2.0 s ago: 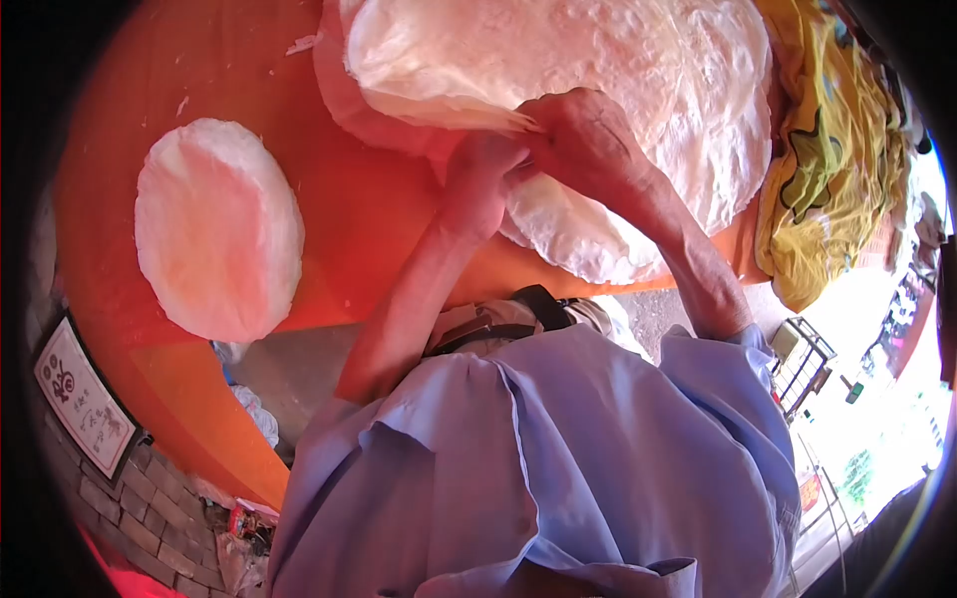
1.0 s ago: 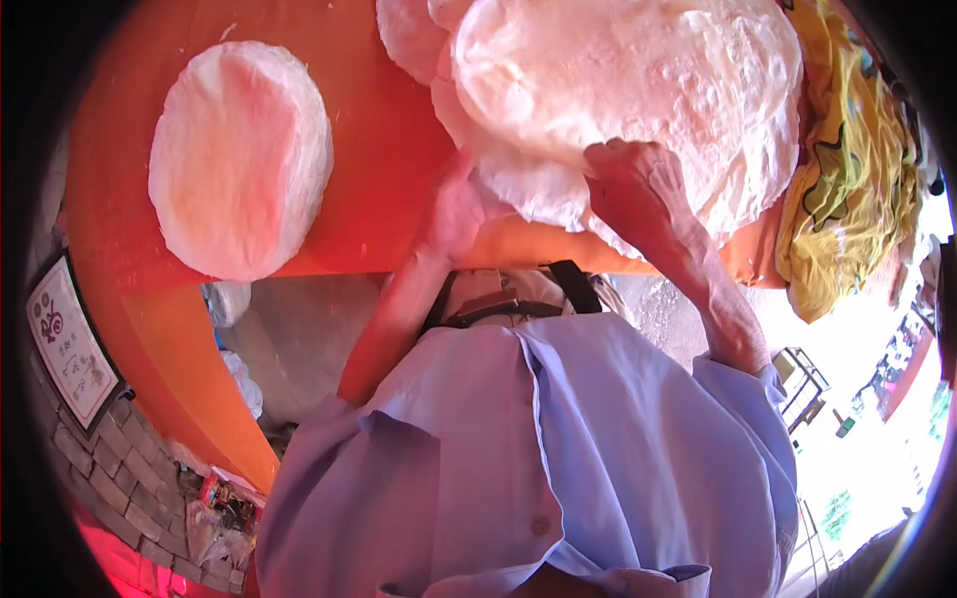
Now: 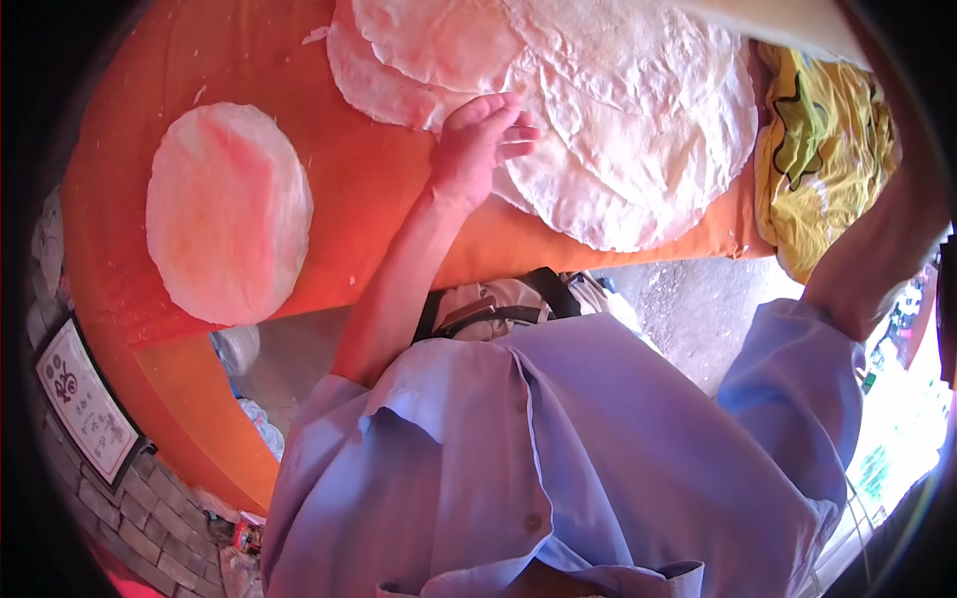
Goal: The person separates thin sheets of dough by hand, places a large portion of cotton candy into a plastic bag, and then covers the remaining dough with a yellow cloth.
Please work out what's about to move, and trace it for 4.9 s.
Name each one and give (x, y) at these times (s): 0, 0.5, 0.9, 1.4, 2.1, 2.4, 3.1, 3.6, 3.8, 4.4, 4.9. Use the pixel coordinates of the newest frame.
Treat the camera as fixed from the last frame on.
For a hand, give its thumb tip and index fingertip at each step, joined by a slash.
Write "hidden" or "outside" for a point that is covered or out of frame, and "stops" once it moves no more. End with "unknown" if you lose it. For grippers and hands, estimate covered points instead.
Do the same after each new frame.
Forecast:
bunch of thin round dough sheets: (778, 18) (591, 16) (632, 22) (629, 21) (685, 19) (736, 11) (645, 2) (736, 21) (643, 46) (664, 94) (714, 87)
left hand: (508, 105)/(521, 101) (575, 75)/(574, 76) (583, 68)/(585, 71) (580, 59)/(588, 58) (552, 110)/(557, 112) (578, 48)/(582, 50) (586, 39)/(594, 36) (550, 130)/(553, 134) (573, 132)/(574, 144) (603, 147)/(609, 154) (546, 177)/(544, 168)

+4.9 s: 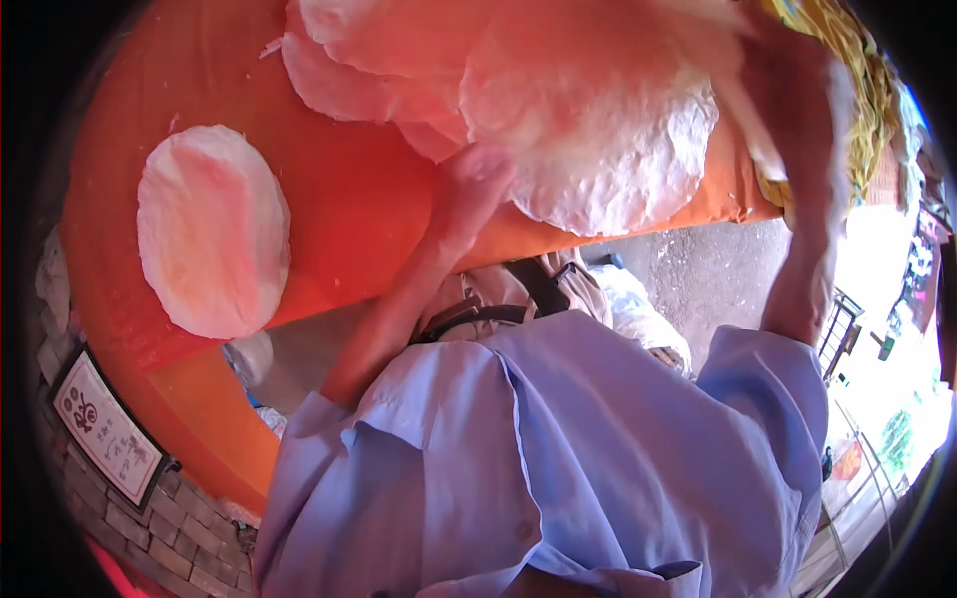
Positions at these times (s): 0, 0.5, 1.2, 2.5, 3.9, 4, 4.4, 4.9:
bunch of thin round dough sheets: (680, 37) (604, 94) (591, 137) (608, 127) (440, 114) (437, 104) (184, 264) (208, 260)
left hand: (513, 161)/(513, 152) (506, 194)/(510, 197) (489, 180)/(501, 163) (529, 214)/(532, 185) (349, 168)/(337, 150) (340, 173)/(326, 154) (143, 321)/(137, 303) (194, 331)/(192, 326)
right hand: (719, 76)/(703, 61) (620, 197)/(615, 188) (494, 200)/(538, 159) (512, 151)/(529, 127) (573, 68)/(563, 72) (586, 55)/(579, 48) (109, 110)/(118, 102) (213, 189)/(216, 145)

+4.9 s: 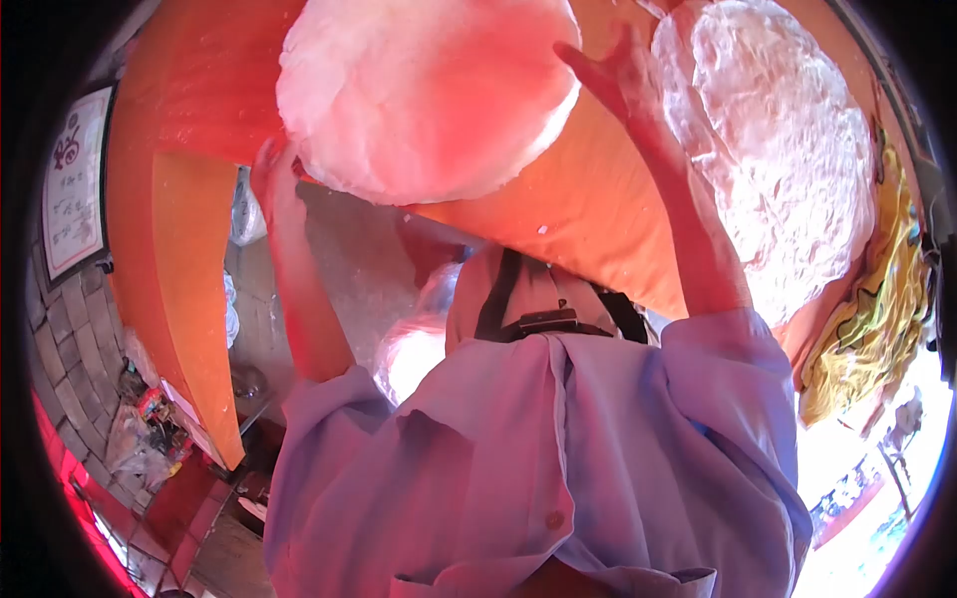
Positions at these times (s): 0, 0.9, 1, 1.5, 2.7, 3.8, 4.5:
bunch of thin round dough sheets: (429, 82) (448, 64) stops
bunch of thin round dough sheets: hidden (769, 135) (769, 135) (768, 116) (815, 159) (815, 202) (899, 239)
left hand: (299, 137)/(291, 130) (444, 40)/(420, 3) (480, 48)/(466, 11) (558, 57)/(536, 27) (747, 231)/(742, 231) (779, 216)/(780, 221) (702, 178)/(697, 171)
right hand: (557, 44)/(587, 19) (489, 165)/(497, 111) (570, 160)/(582, 126) (817, 198)/(809, 195) (880, 194)/(873, 190) (853, 229)/(870, 232) (881, 220)/(880, 218)

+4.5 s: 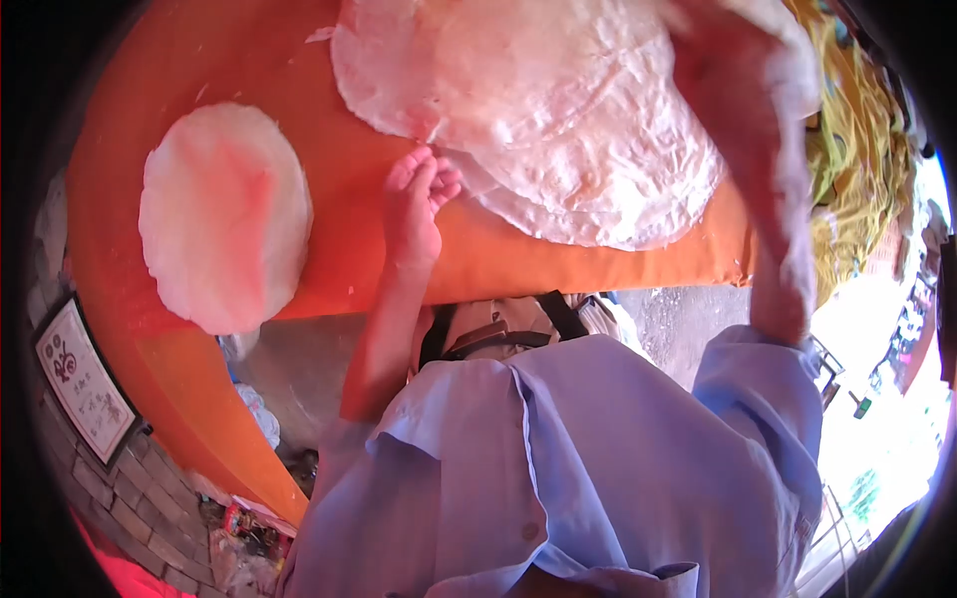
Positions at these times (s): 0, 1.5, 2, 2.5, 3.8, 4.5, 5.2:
bunch of thin round dough sheets: (733, 22) (392, 52) (564, 90) (578, 126) (564, 150) (779, 113) (595, 96)
left hand: (427, 162)/(432, 152) (387, 130)/(427, 124) (514, 190)/(520, 196) (540, 187)/(556, 183) (496, 209)/(519, 203) (506, 193)/(513, 178) (507, 163)/(507, 159)
right hand: (675, 19)/(676, 18) (465, 60)/(463, 57) (604, 145)/(592, 137) (590, 206)/(587, 171) (519, 223)/(533, 195) (825, 132)/(821, 83) (602, 144)/(593, 137)

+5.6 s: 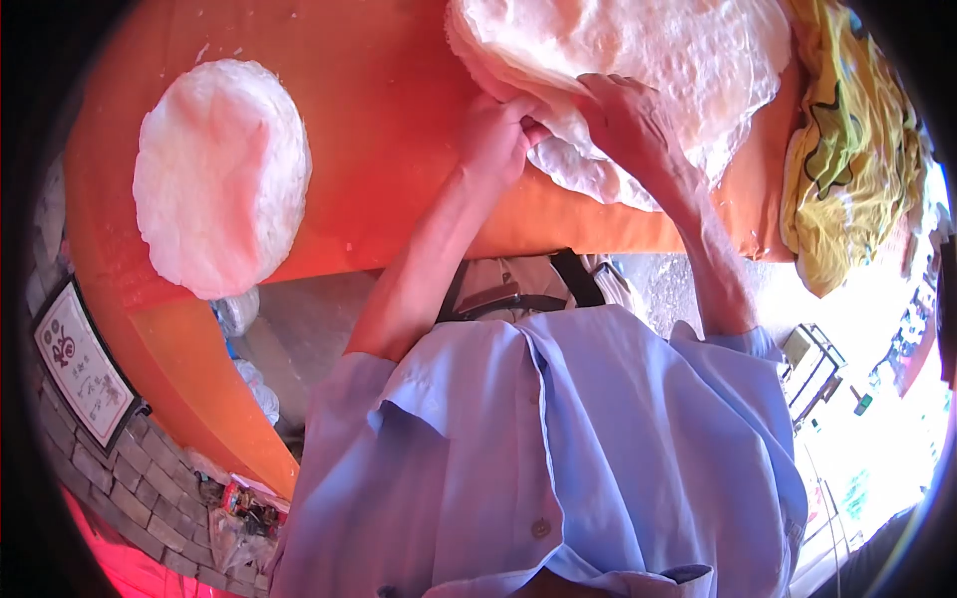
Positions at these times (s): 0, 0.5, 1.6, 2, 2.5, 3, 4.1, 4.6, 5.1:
bunch of thin round dough sheets: (613, 60) (713, 57) (558, 92) (491, 148) (480, 89) (470, 102) (221, 129) (212, 199) (218, 201)
left hand: (531, 92)/(535, 78) (540, 76)/(562, 68) (519, 196)/(528, 181) (331, 157)/(369, 121) (369, 132)/(362, 124) (365, 131)/(370, 115) (191, 231)/(189, 188) (185, 295)/(184, 289) (174, 284)/(173, 280)
right hand: (582, 97)/(587, 83) (733, 66)/(737, 60) (471, 164)/(496, 148) (588, 69)/(583, 34) (615, 45)/(613, 48) (676, 129)/(654, 140) unknown

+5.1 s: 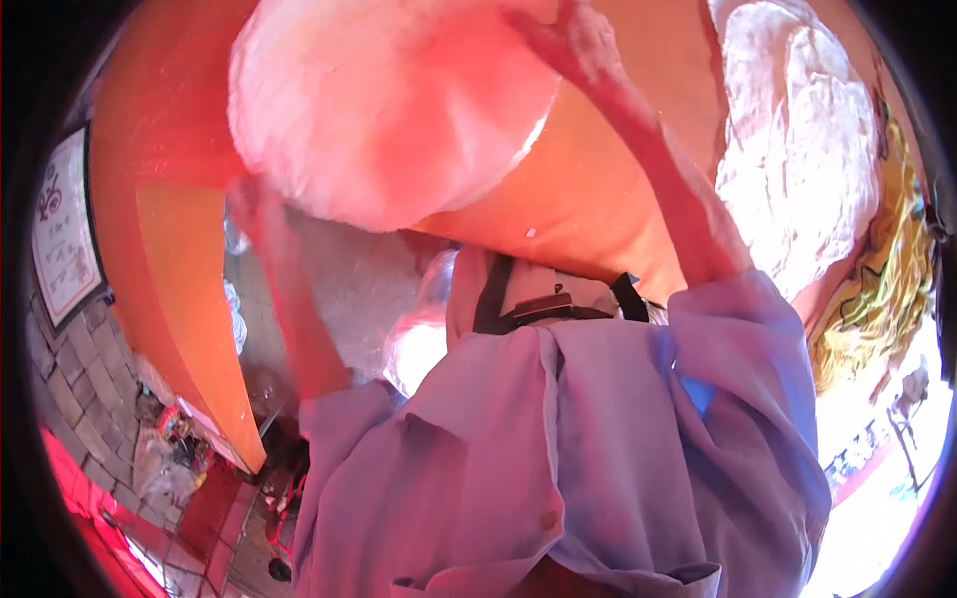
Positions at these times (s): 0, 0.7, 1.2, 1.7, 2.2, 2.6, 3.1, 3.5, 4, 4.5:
bunch of thin round dough sheets: (396, 97) (413, 66) stops
bunch of thin round dough sheets: (822, 112) (822, 112) (822, 112) (896, 235) (899, 204) (896, 184) (880, 178) (885, 176) (871, 164) (873, 183)
left hand: (258, 169)/(250, 162) (336, 50)/(315, 15) (376, 13)/outside (774, 204)/(766, 183) (801, 141)/(795, 139) (810, 133)/(804, 131) (825, 142)/(824, 146) (807, 138)/(804, 138) (811, 139)/(809, 146) (801, 169)/(797, 170)
right hand: (516, 3)/outside (572, 108)/(585, 69) (798, 223)/(813, 200) (827, 224)/(832, 211) (850, 194)/(848, 185) (846, 182)/(843, 170) (824, 170)/(829, 158) (844, 174)/(841, 163) (826, 158)/(826, 145) (898, 182)/(897, 187)

